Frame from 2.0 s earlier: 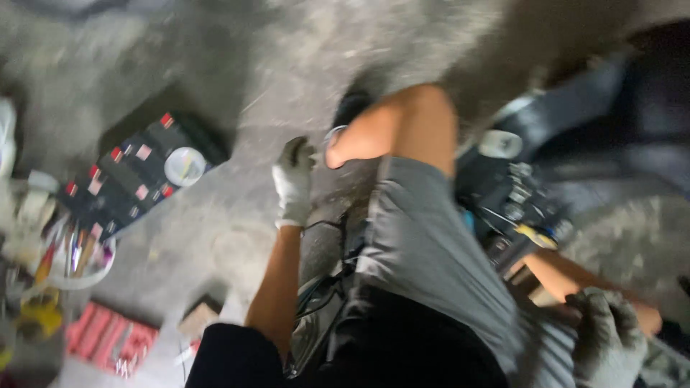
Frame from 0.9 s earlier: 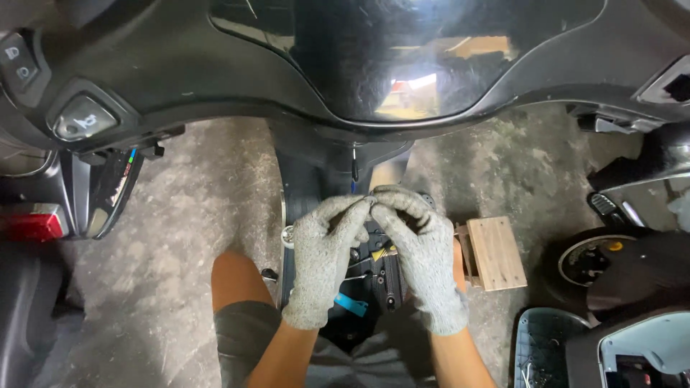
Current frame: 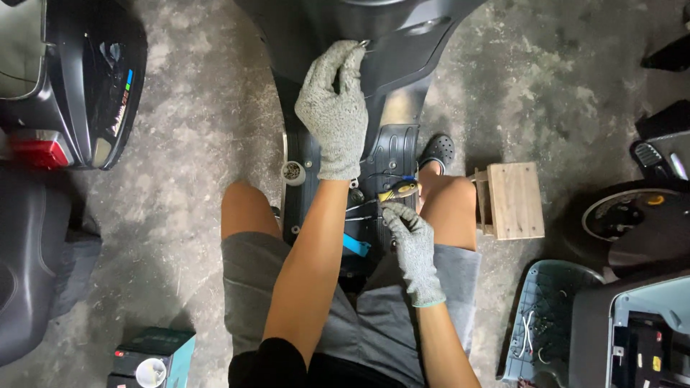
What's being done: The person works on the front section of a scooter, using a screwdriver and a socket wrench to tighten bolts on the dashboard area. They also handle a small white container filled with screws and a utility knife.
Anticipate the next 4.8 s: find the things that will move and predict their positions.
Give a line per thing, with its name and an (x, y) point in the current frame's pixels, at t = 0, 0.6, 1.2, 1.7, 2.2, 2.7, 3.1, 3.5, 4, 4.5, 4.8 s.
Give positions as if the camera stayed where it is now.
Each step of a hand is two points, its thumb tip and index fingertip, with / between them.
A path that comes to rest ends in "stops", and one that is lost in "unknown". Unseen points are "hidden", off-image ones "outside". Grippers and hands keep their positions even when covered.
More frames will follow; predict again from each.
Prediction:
small silver bolt: (365, 45) hidden hidden hidden hidden (360, 75) (358, 74) hidden hidden hidden hidden
left hand: (356, 54)/(351, 44) (365, 54)/(364, 74) (361, 57)/(365, 78) (354, 63)/(355, 68) (359, 62)/(355, 63) (374, 62)/(353, 80) (377, 66)/(355, 80) (377, 69)/(356, 72) (382, 73)/(372, 73) (363, 81)/(358, 72) (361, 80)/(357, 75)
right hand: (387, 214)/(384, 207) (388, 218)/(385, 209) (388, 220)/(385, 210) (387, 220)/(385, 211) (386, 221)/(384, 212) (384, 222)/(382, 213) (384, 222)/(381, 215) (381, 226)/(378, 220) (377, 229)/(374, 225) stops

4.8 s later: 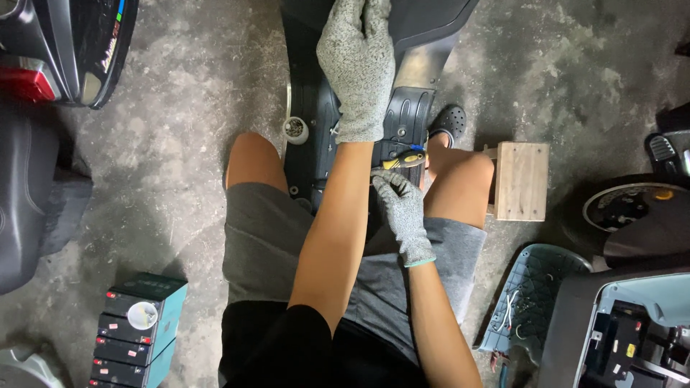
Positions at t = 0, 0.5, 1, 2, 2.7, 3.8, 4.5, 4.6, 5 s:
small silver bolt: hidden hidden (442, 162) hidden hidden hidden hidden hidden (391, 207)
black plastic hook: hidden hidden hidden hidden hidden (413, 217) (395, 214) stops
left hand: outside (389, 82)/(387, 84) (441, 170)/(441, 164) (355, 184)/(358, 175) (353, 184)/(357, 180) (404, 207)/(403, 204) (389, 210)/(394, 209) (389, 203)/(393, 202) (385, 199)/(388, 194)
right hand: (377, 183)/(374, 176) (433, 170)/(432, 160) (444, 175)/(447, 166) (389, 182)/(391, 178) (402, 181)/(404, 176) (411, 220)/(420, 213) (400, 220)/(402, 213) (399, 216)/(400, 209) (396, 212)/(401, 198)

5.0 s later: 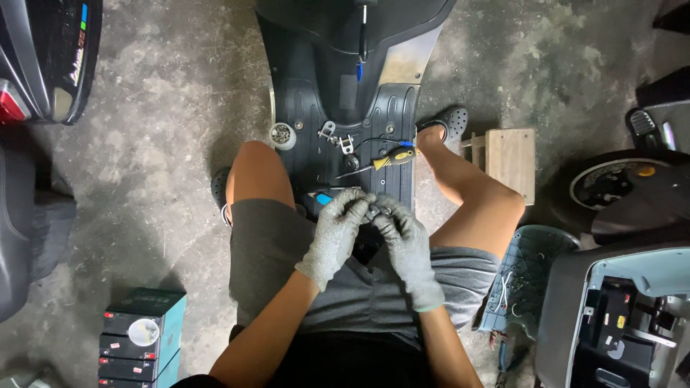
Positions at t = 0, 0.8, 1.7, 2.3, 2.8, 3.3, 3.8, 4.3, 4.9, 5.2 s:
small silver bolt: (372, 211) hidden hidden hidden (334, 126) (347, 136) (363, 139) (358, 137) (365, 120) (361, 27)
black plastic hook: (372, 217) hidden hidden (351, 135) (336, 140) (349, 150) (366, 152) (363, 162) (370, 141) (364, 50)
left hand: (366, 204)/(369, 199) (367, 220)/(374, 206) (361, 160)/(365, 153) (325, 127)/(333, 117) (328, 135)/(323, 125) (339, 143)/(345, 130) (348, 150)/(360, 134) (340, 155)/(348, 127) (355, 153)/(354, 122) (347, 65)/(344, 32)
right hand: (378, 217)/(382, 201) (375, 215)/(365, 217) (370, 169)/(361, 162) (369, 130)/(375, 107) (346, 143)/(350, 125) (354, 151)/(362, 130) (363, 163)/(384, 124) (359, 192)/(372, 145) (370, 151)/(380, 127) (363, 68)/(370, 40)

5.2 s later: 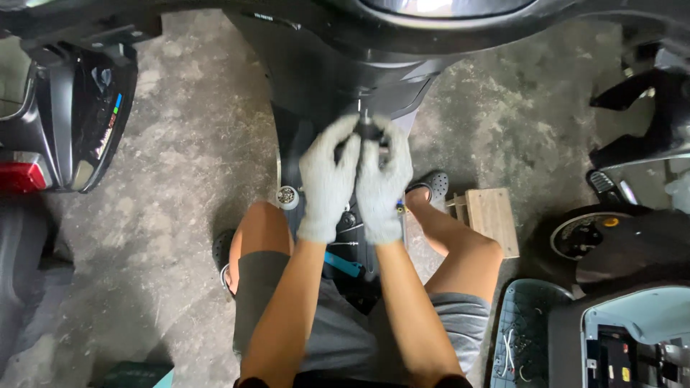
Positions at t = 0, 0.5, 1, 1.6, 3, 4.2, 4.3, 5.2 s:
small silver bolt: (365, 116) (371, 86) (370, 83) hidden hidden hidden hidden hidden
black plastic hook: (368, 130) (371, 100) (371, 95) (373, 92) (368, 107) stops
left hand: (356, 140)/(353, 119) (334, 164)/(333, 152) (340, 122)/(338, 109) (359, 102)/(353, 93) (355, 113)/(355, 109) (351, 112)/(363, 120) (351, 110)/(370, 109) (355, 116)/(376, 114)
right hand: (367, 142)/(372, 124) (370, 103)/(383, 88) (374, 103)/(386, 92) (373, 100)/(385, 88) (367, 117)/(383, 110) (359, 117)/(380, 113) (361, 117)/(382, 113) (368, 109)/(387, 108)

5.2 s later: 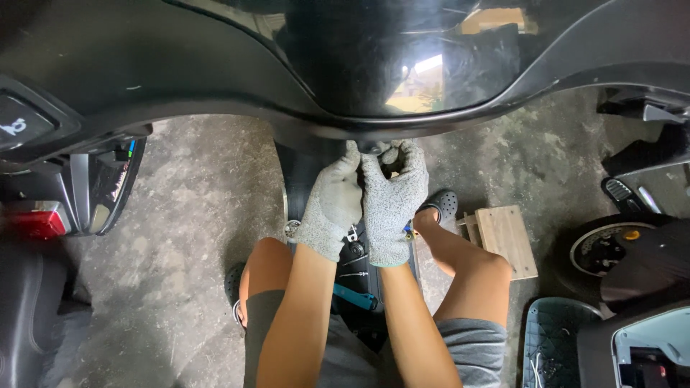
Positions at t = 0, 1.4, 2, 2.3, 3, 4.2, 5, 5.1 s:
black plastic hook: (370, 147) (360, 145) (354, 144) (353, 141) (358, 138) stops
socket screwdriver with dark handle: (344, 276) (344, 276) (344, 276) (344, 276) (344, 276) (351, 191) (361, 195) (361, 195)
left hand: (354, 154)/(374, 150) (350, 151)/(372, 146) (363, 165)/(373, 159) (342, 148)/(350, 138) (303, 281)/(295, 278) (355, 214)/(356, 203) (354, 207)/(372, 203) (355, 205)/(374, 201)
right hand: (366, 150)/(384, 149) (363, 158)/(381, 147) (359, 160)/(363, 144) (361, 159)/(362, 141) (380, 153)/(376, 142) (372, 148)/(369, 135) stops

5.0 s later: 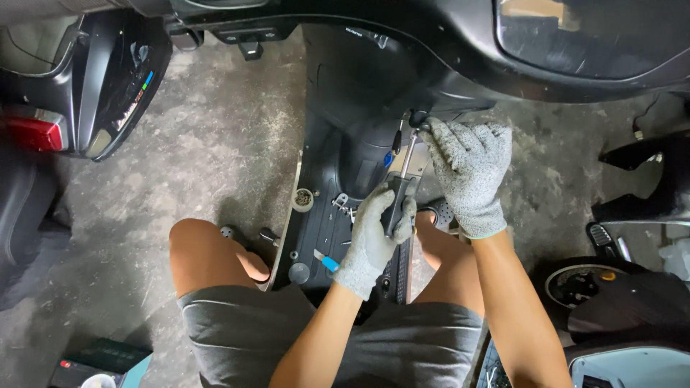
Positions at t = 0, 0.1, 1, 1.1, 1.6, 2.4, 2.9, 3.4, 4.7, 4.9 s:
socket screwdriver with dark handle: (402, 181) (402, 181) (403, 180) (403, 179) (401, 183) (399, 179) (396, 178) (397, 177) (378, 170) (371, 178)
left hand: (389, 192)/(407, 192) (390, 191)/(409, 191) (402, 193)/(404, 185) (404, 190)/(405, 185) (392, 181)/(424, 185) (398, 179)/(423, 178) (392, 179)/(420, 177) (397, 177)/(422, 176) (389, 177)/(375, 164) (362, 180)/(372, 184)
right hand: (427, 138)/(432, 124) (428, 139)/(433, 124) (431, 138)/(438, 126) (434, 137)/(439, 127) (435, 138)/(438, 126) (440, 136)/(442, 124) (436, 138)/(438, 125) (432, 136)/(433, 123) (388, 140)/(377, 144) (384, 138)/(374, 143)

